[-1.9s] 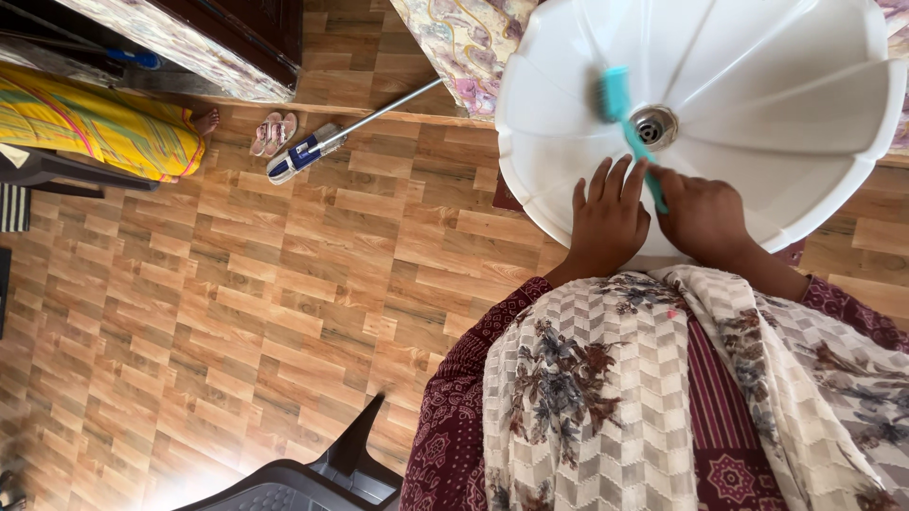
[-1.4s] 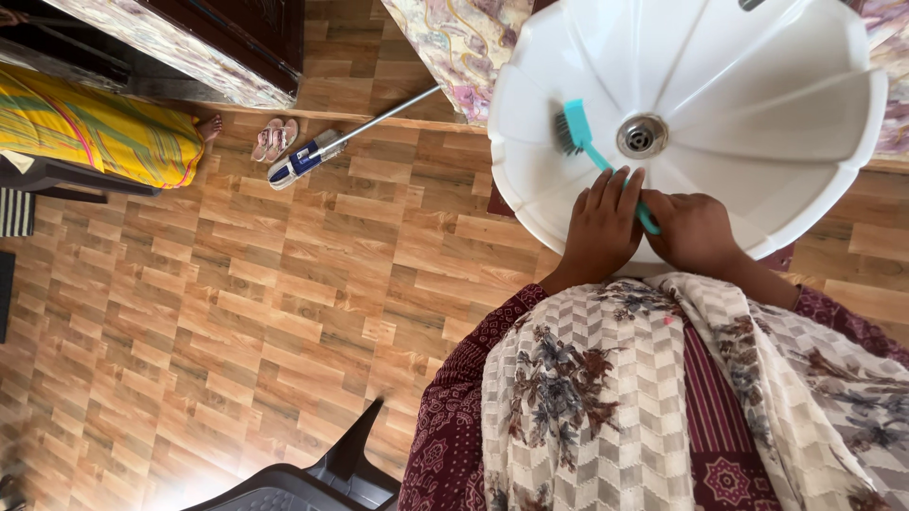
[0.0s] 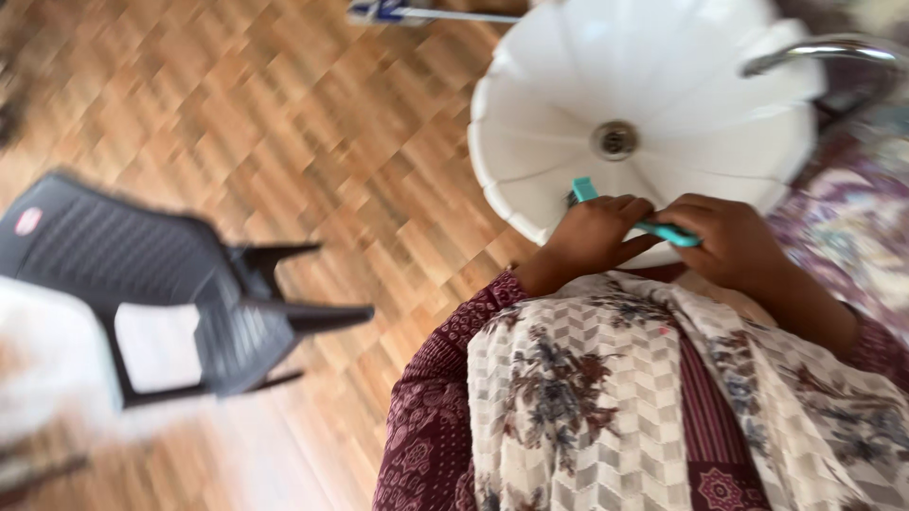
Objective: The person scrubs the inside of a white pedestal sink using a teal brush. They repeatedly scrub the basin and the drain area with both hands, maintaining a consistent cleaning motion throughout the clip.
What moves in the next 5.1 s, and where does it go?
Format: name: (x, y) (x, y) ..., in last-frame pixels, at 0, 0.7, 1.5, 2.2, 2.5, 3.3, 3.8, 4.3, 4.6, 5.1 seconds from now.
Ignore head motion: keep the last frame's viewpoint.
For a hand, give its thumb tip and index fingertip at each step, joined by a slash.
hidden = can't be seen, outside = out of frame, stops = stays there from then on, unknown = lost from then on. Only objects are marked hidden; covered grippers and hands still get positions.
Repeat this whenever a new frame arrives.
teal scrub brush: (596, 203) (595, 191) (568, 173) (583, 192) (588, 199) (631, 208) (659, 194) (682, 195) (653, 182) (662, 161)
left hand: (648, 236)/(642, 215) (637, 225)/(633, 203) (616, 216)/(606, 198) (639, 243)/(622, 218) (639, 261)/(625, 228) (611, 321)/(652, 303) (605, 272)/(635, 270) (581, 290)/(583, 287) (598, 227)/(631, 196) (593, 229)/(640, 207)
right hand: (670, 237)/(660, 219) (643, 231)/(638, 210) (626, 225)/(611, 201) (653, 251)/(639, 220) (650, 270)/(641, 230) (653, 280)/(658, 234) (673, 259)/(680, 218) (666, 254)/(677, 223) (637, 249)/(640, 212) (621, 222)/(641, 202)

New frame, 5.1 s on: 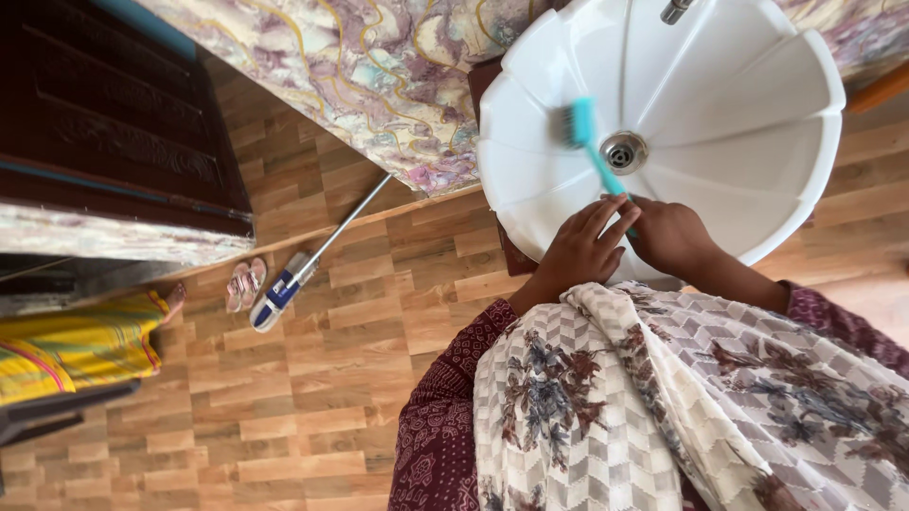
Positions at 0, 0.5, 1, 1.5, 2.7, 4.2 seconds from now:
teal scrub brush: (601, 168) (612, 152) (598, 126) (621, 120) (618, 210) (635, 186)
left hand: (621, 249)/(634, 206) (614, 247)/(633, 200) (630, 229)/(640, 167) (632, 236)/(644, 173) (630, 273)/(651, 225) (666, 264)/(667, 211)
right hand: (629, 225)/(623, 200) (632, 214)/(629, 190) (631, 183)/(625, 161) (624, 189)/(622, 164) (646, 261)/(642, 241) (655, 234)/(651, 212)

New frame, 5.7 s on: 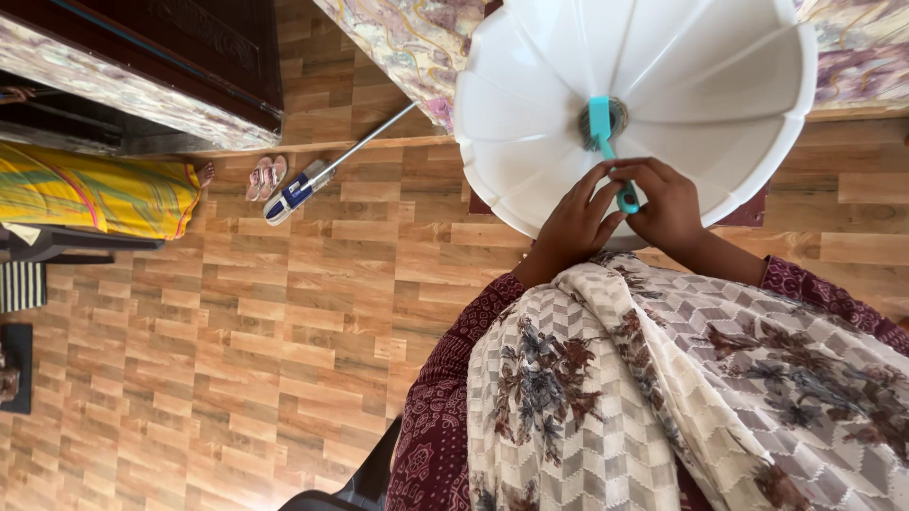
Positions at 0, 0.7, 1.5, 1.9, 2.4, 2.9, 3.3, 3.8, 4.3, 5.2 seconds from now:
teal scrub brush: (608, 152) (602, 163) (592, 164) (586, 186) (584, 166) (582, 166) (580, 161) (588, 162) (593, 184) (616, 165)
left hand: (624, 214)/(622, 180) (602, 207)/(597, 178) (589, 225)/(585, 193) (585, 239)/(582, 205) (584, 231)/(578, 199) (580, 221)/(576, 191) (579, 216)/(570, 187) (591, 220)/(579, 184) (592, 224)/(587, 192) (593, 216)/(594, 179)
right hand: (627, 196)/(617, 175) (612, 204)/(605, 191) (595, 221)/(580, 205) (587, 231)/(578, 223) (591, 220)/(582, 208) (586, 215)/(575, 202) (584, 208)/(573, 196) (593, 208)/(582, 192) (596, 212)/(582, 201) (601, 207)/(592, 192)

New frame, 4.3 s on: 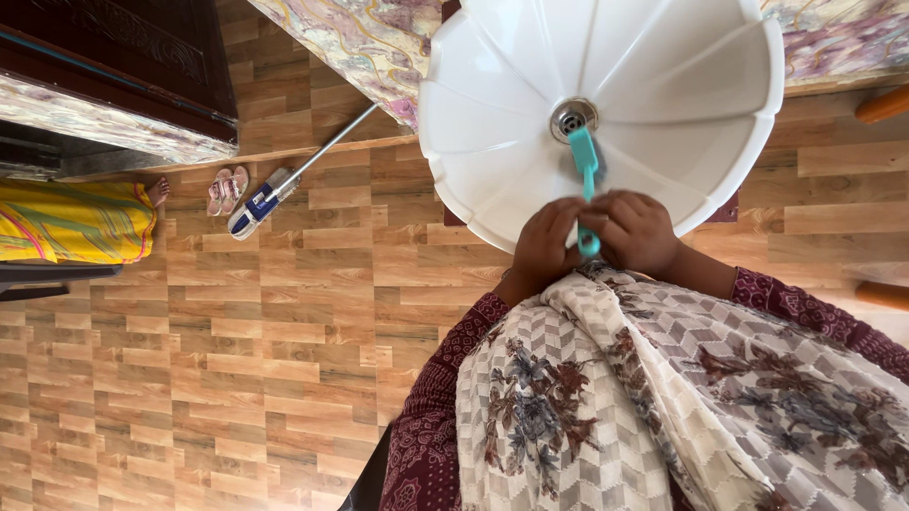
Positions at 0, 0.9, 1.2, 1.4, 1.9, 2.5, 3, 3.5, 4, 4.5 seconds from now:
teal scrub brush: (588, 189) (609, 167) (609, 160) (580, 164) (618, 160) (613, 156) (608, 151) (568, 153) (581, 139) (558, 151)
left hand: (589, 229)/(583, 197) (589, 220)/(586, 182) (588, 218)/(582, 182) (582, 221)/(575, 178) (586, 216)/(572, 180) (587, 224)/(580, 186) (587, 221)/(582, 185) (593, 222)/(599, 198) (594, 219)/(596, 196) (600, 220)/(601, 203)
right hand: (594, 219)/(580, 209) (598, 212)/(588, 197) (591, 208)/(584, 194) (587, 211)/(579, 197) (586, 210)/(575, 197) (586, 209)/(574, 193) (587, 207)/(572, 186) (589, 205)/(567, 181) (595, 194)/(574, 176) (600, 198)/(572, 174)

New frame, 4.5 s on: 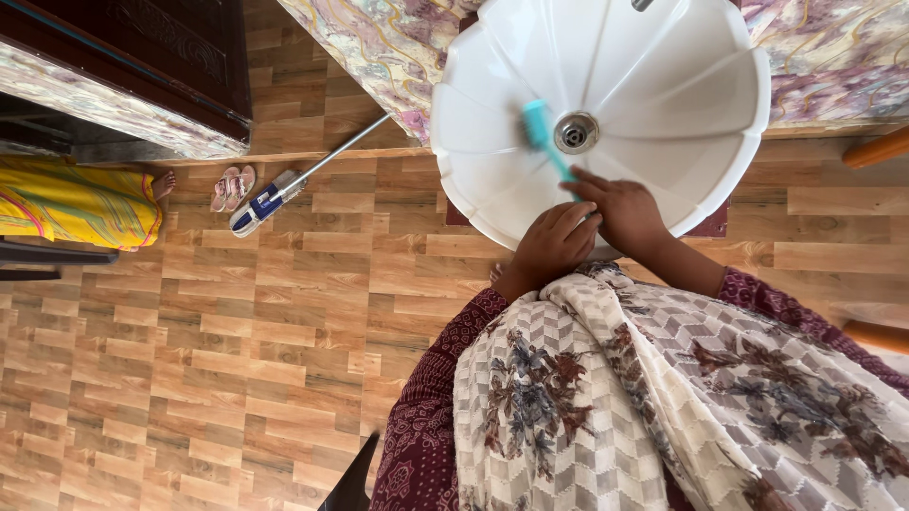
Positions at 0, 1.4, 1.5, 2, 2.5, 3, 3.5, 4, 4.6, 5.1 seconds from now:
teal scrub brush: (558, 163) (572, 178) (589, 166) (553, 189) (562, 194) (560, 197) (565, 204) (583, 204) (575, 181) (530, 194)
left hand: (593, 231)/(595, 214) (598, 243)/(602, 223) (595, 238)/(598, 218) (595, 241)/(598, 219) (571, 267)/(575, 250) (574, 261)/(576, 254) (573, 275)/(578, 266) (581, 278)/(588, 264) (566, 252)/(569, 238) (552, 259)/(555, 248)
right hand: (595, 211)/(569, 186) (592, 230)/(579, 204) (595, 222)/(582, 196) (581, 236)/(571, 202) (568, 256)/(566, 216) (561, 248)/(563, 224) (569, 261)/(567, 237) (573, 258)/(574, 237) (560, 237)/(559, 214) (546, 250)/(541, 218)

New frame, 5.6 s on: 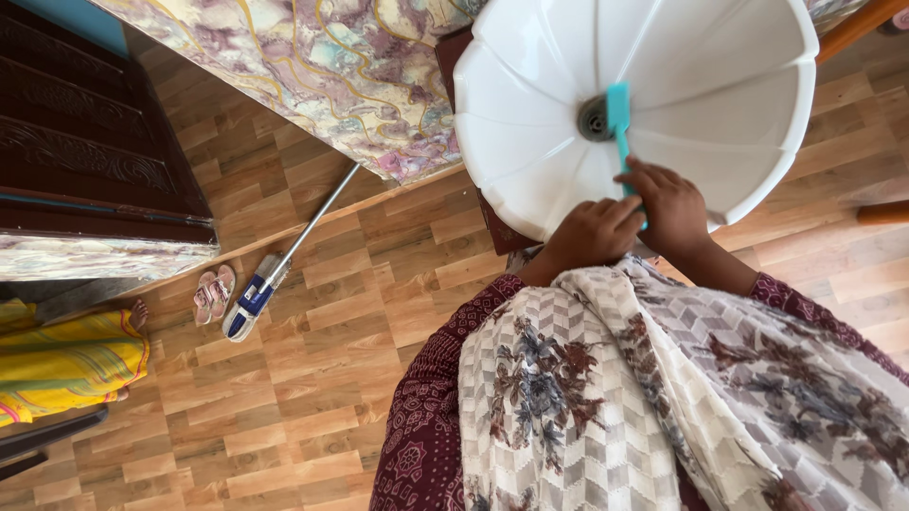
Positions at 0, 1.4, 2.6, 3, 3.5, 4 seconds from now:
teal scrub brush: (625, 153) (606, 163) (619, 160) (615, 154) (609, 159) (581, 171)
right hand: (629, 206)/(620, 181) (626, 203)/(615, 178) (632, 197)/(624, 172) (632, 197)/(622, 170) (626, 205)/(616, 177) (615, 222)/(600, 186)

